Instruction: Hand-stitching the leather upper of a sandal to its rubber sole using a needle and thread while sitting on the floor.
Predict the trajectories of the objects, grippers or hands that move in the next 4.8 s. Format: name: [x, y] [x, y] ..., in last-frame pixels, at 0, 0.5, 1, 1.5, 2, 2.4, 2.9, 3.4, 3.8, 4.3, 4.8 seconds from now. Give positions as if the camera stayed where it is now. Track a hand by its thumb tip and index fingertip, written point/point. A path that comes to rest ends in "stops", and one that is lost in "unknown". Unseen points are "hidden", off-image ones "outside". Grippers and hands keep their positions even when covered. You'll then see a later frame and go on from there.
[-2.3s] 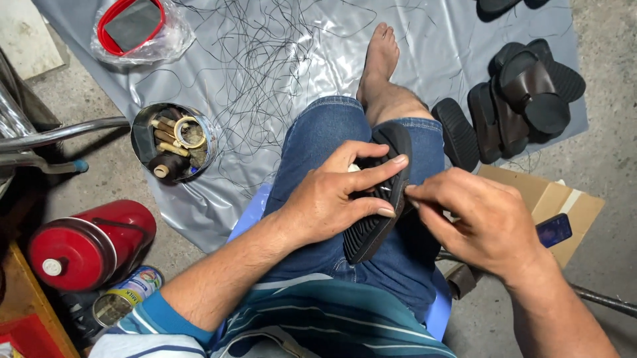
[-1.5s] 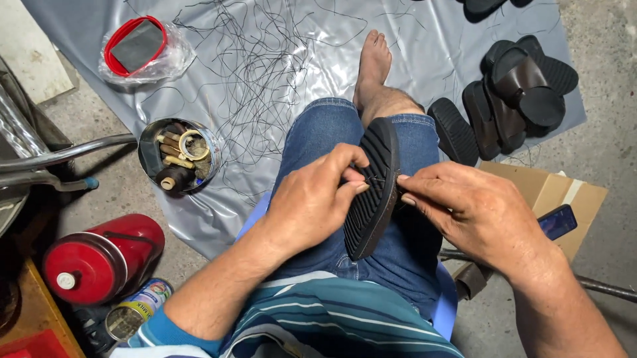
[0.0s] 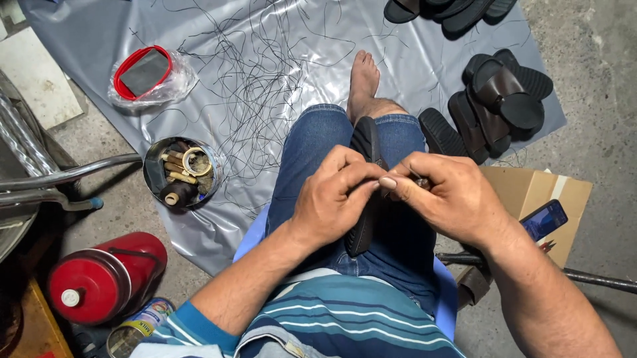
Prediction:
stitching awl: [420, 181] [428, 179] [422, 161] [444, 158] [408, 171] [405, 172] [407, 166] [397, 166] [397, 169] hidden hidden
black stitching thread: [381, 182] [382, 193] [373, 175] [406, 165] hidden hidden hidden [354, 183] [362, 165] [400, 152] [401, 154]
left hand: [376, 183]/[383, 170] [362, 196]/[369, 187] [341, 219]/[352, 189] [303, 179]/[314, 171] [362, 187]/[365, 142] [371, 186]/[372, 148] [379, 184]/[378, 146] [336, 199]/[339, 194] [357, 171]/[358, 153] [357, 176]/[382, 148] [407, 185]/[393, 151]
right hand: [388, 178]/[389, 184] [398, 187]/[398, 187] [414, 126]/[411, 134] [432, 149]/[423, 142] [420, 175]/[383, 161] [415, 174]/[383, 161] [403, 168]/[391, 161] [398, 175]/[387, 159] [402, 176]/[384, 158] [458, 177]/[419, 147] [464, 175]/[415, 141]

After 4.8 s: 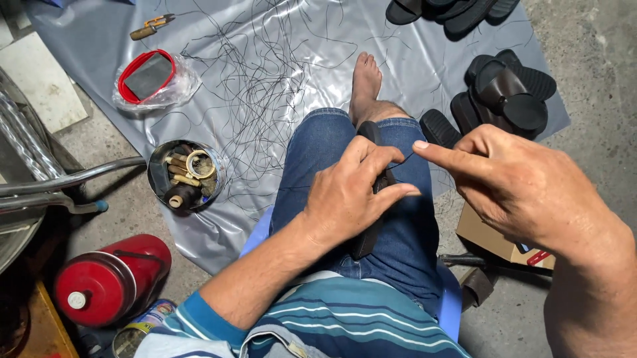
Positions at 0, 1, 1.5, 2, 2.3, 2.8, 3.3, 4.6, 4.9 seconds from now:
stitching awl: hidden [415, 171] [419, 169] [418, 162] [419, 165] [416, 205] [412, 226] [399, 204] [401, 202]
black stitching thread: [406, 159] [384, 175] [383, 178] [390, 168] hidden hidden hidden hidden hidden
left hand: [412, 190]/[397, 156] [367, 185]/[371, 178] [346, 192]/[351, 181] [370, 212]/[366, 163] [358, 187]/[364, 165] [375, 209]/[377, 173] [361, 235]/[361, 201] [362, 213]/[373, 180] [375, 211]/[384, 176]
right hand: [469, 181]/[420, 147] [392, 175]/[404, 182] [404, 168]/[398, 159] [406, 157]/[396, 151] [394, 157]/[390, 155] [392, 199]/[390, 197] [395, 219]/[391, 218] [418, 210]/[382, 195] [411, 212]/[391, 190]

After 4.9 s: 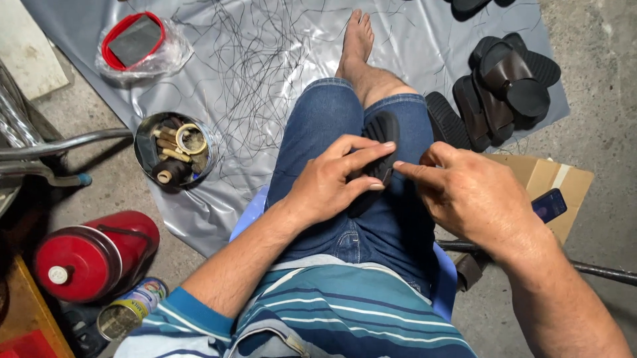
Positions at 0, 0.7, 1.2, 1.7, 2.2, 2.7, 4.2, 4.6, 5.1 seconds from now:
black-soled sandal with brown leather strap: [376, 161] [379, 153] [382, 154] [380, 166] [382, 160] [382, 173] [377, 169] [378, 169] [379, 164]
stitching awl: [406, 176] [411, 173] [408, 180] [423, 186] [440, 192] [416, 197] [415, 190] [412, 188] [408, 179]
black stitching thread: hidden hidden [393, 180] [401, 179] [409, 177] [387, 191] [412, 163] [401, 165] [387, 169]
left hand: [378, 186]/[391, 148] [379, 182]/[378, 141] [374, 188]/[384, 184] [361, 177]/[400, 153] [392, 182]/[395, 175] [369, 195]/[377, 173] [336, 166]/[350, 136] [378, 186]/[391, 140] [385, 183]/[396, 139]
right hand: [416, 187]/[396, 164] [406, 174]/[401, 164] [405, 183]/[398, 167] [441, 195]/[419, 160] [425, 201]/[420, 145] [394, 197]/[392, 191] [422, 198]/[401, 177] [417, 191]/[395, 173] [415, 186]/[402, 172]

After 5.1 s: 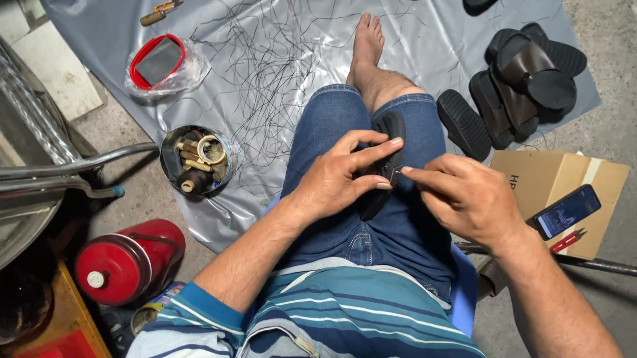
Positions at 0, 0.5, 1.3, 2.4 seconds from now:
black stitching thread: [392, 170] [378, 173] [385, 169] [404, 177]
left hand: [390, 184]/[398, 140] [369, 180]/[372, 159] [379, 186]/[378, 162] [391, 180]/[393, 176]
right hand: [422, 186]/[408, 173] [409, 183]/[404, 172] [406, 185]/[402, 177] [426, 194]/[413, 186]

